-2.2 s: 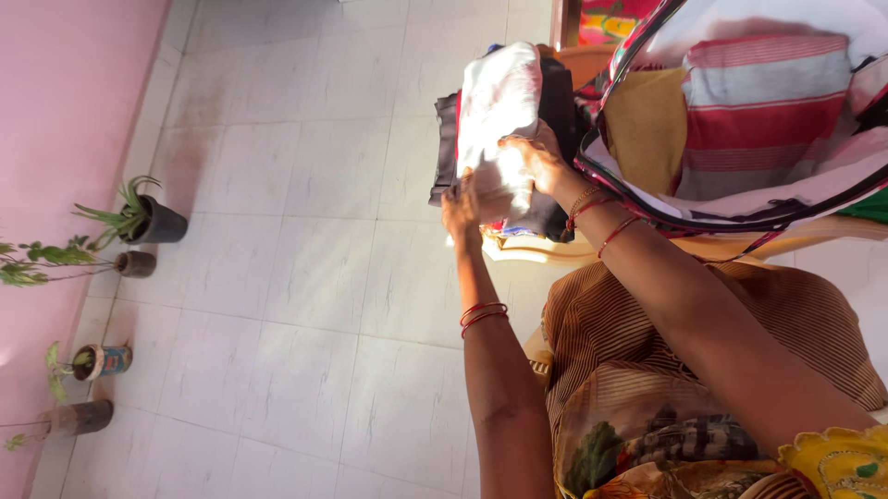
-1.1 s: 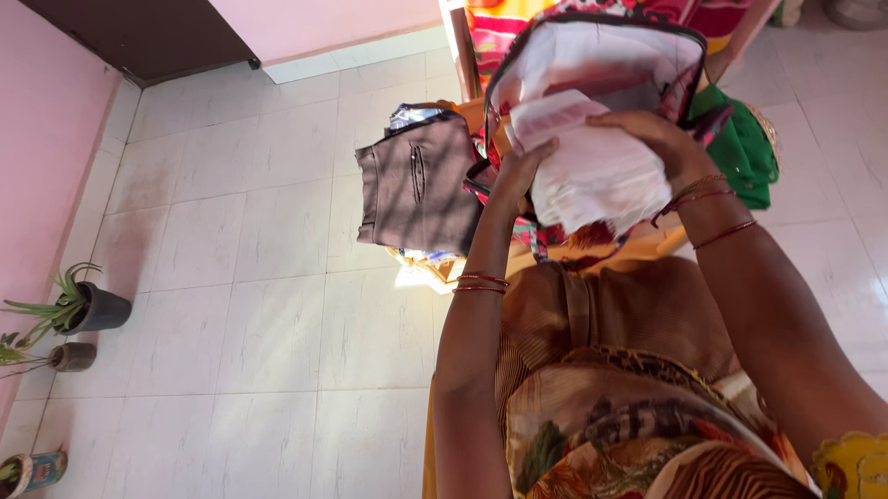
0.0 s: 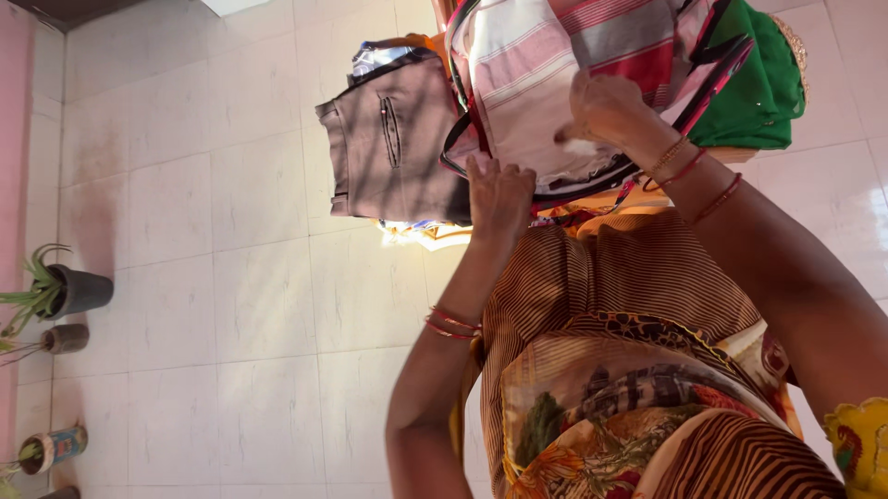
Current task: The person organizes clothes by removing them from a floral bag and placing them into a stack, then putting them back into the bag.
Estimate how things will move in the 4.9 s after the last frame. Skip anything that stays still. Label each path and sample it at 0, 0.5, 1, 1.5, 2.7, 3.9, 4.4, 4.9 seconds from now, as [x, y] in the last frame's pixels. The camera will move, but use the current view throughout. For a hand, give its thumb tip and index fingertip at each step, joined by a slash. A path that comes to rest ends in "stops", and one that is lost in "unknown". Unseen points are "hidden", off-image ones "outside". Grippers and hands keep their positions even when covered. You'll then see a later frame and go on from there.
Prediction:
white cloth with pink stripes: [534, 90] [526, 91] [543, 104] [544, 125] [541, 111] [518, 117] stops
green cloth with gold border: [752, 86] [752, 86] [752, 86] [752, 86] [752, 86] [752, 86] [752, 86] [736, 74]
pink floral zippered bag: [590, 90] [600, 82] [596, 72] [592, 62] [608, 80] [569, 84] stops
left hand: [529, 198]/[525, 182] [528, 188]/[534, 180] [553, 198]/[555, 192] [552, 196]/[548, 195] [559, 201]/[558, 192] [759, 221]/[762, 216] [705, 196]/[708, 192] [690, 165]/[656, 154]
right hand: [557, 136]/[580, 86] [562, 169]/[574, 158] [516, 137]/[517, 121] [501, 92]/[491, 66] [577, 162]/[564, 90] [740, 144]/[722, 107] [748, 115]/[717, 90] [707, 174]/[709, 110]

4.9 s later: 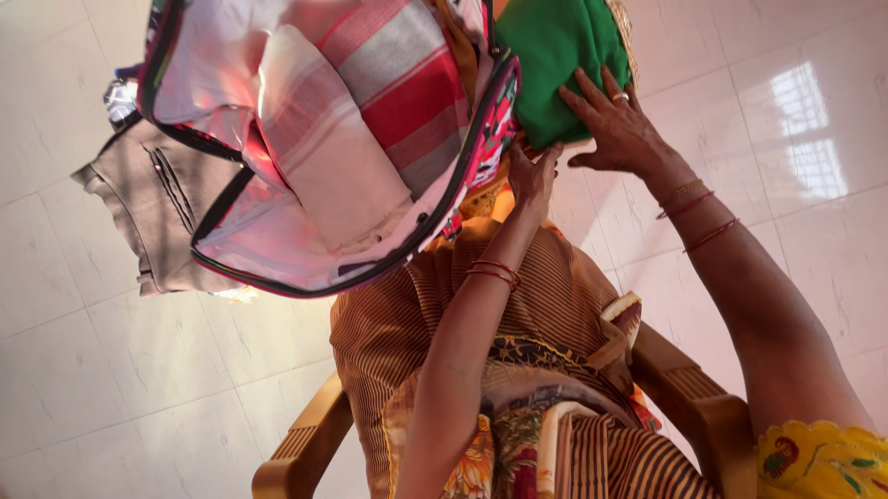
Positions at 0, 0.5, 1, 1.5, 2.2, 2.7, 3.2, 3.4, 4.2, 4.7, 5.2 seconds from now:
green cloth with gold border: [562, 67] [560, 48] [572, 66] [705, 174] [637, 439] outside outside outside [478, 393] [478, 377] [407, 395]
left hand: [559, 147]/[525, 135] [557, 107]/[566, 100] [573, 78]/[573, 68] [649, 202]/[650, 161] [586, 295]/[586, 243] [566, 460]/[583, 386] [491, 385]/[485, 318] [473, 368]/[471, 312] [484, 346]/[446, 282] [420, 340]/[352, 298] [430, 378]/[384, 304]
right hand: [573, 162]/[561, 88] [592, 83]/[575, 47] [594, 164]/[581, 107] [757, 128]/[693, 114] [782, 202]/[709, 165] [772, 245]/[565, 256] [651, 274]/[507, 293] [631, 273]/[492, 292] [560, 295]/[536, 210] [533, 278]/[514, 266] [512, 265]/[492, 228]

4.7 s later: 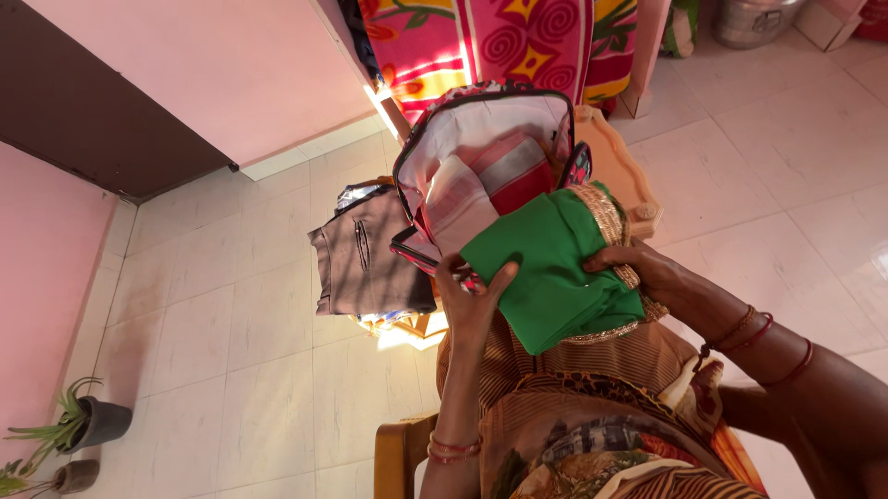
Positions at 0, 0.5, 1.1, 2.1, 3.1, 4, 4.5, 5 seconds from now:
green cloth with gold border: [555, 266] [521, 225] [520, 132] [526, 144] [504, 166] stops
dark folded trousers: [368, 256] [368, 256] [368, 256] [368, 256] [368, 256] [386, 228] [384, 226] [377, 226]
left hand: [517, 271]/[473, 257] [527, 253]/[504, 223] [517, 161]/[499, 144] [566, 181]/[547, 121] [494, 190]/[499, 171] [361, 273]/[360, 270] [357, 271]/[384, 283] [349, 252]/[381, 237]
right hand: [595, 258]/[582, 264] [579, 234]/[567, 222] [554, 134]/[548, 127] [573, 141]/[567, 126] [561, 125]/[571, 115] [432, 258]/[451, 233] [407, 222]/[408, 228] [428, 233]/[419, 235]

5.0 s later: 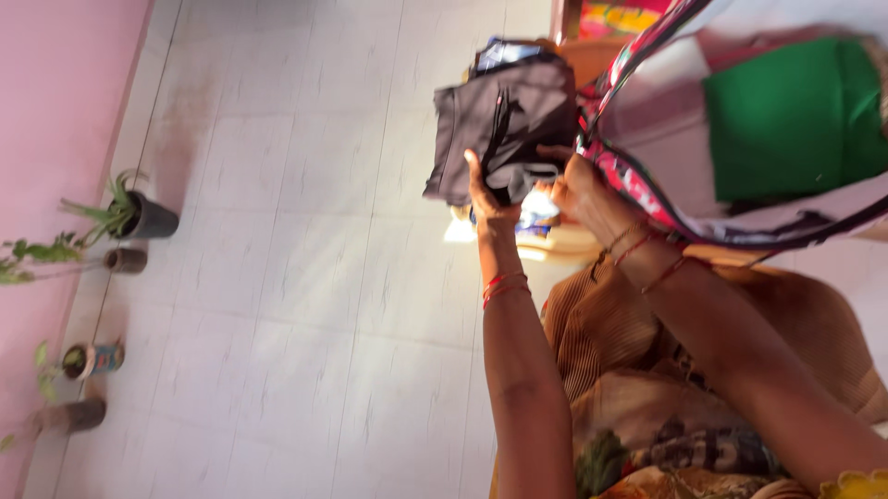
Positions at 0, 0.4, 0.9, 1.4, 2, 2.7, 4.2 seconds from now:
dark folded trousers: [502, 128] [500, 128] [490, 28] [677, 252] [785, 176] [762, 116] [758, 127]
left hand: [467, 153]/[507, 145] [486, 140]/[492, 150] [487, 28]/[479, 20] [633, 244]/[628, 226] [684, 140]/[705, 118] [667, 152]/[646, 117] [624, 185]/[621, 134]
right hand: [556, 153]/[545, 152] [572, 152]/[550, 157] [538, 184]/[507, 207] outside/[769, 137] [861, 86]/[844, 103] [846, 88]/[836, 54] [862, 170]/outside

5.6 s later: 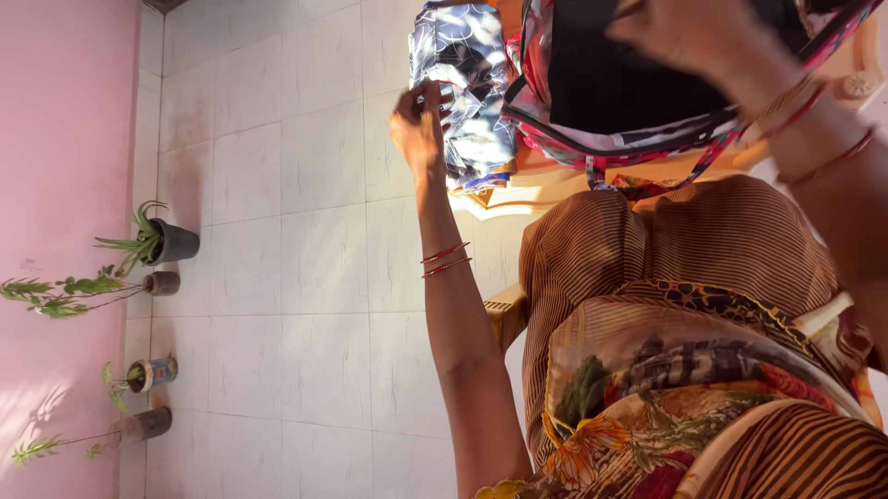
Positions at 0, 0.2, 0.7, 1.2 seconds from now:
left hand: [437, 88]/[440, 85] [451, 131]/[452, 132] [460, 155]/[461, 160] [513, 168]/[515, 182]
right hand: [615, 43]/[643, 32] [514, 162]/[522, 162] [500, 160]/[527, 117] [492, 120]/[503, 121]

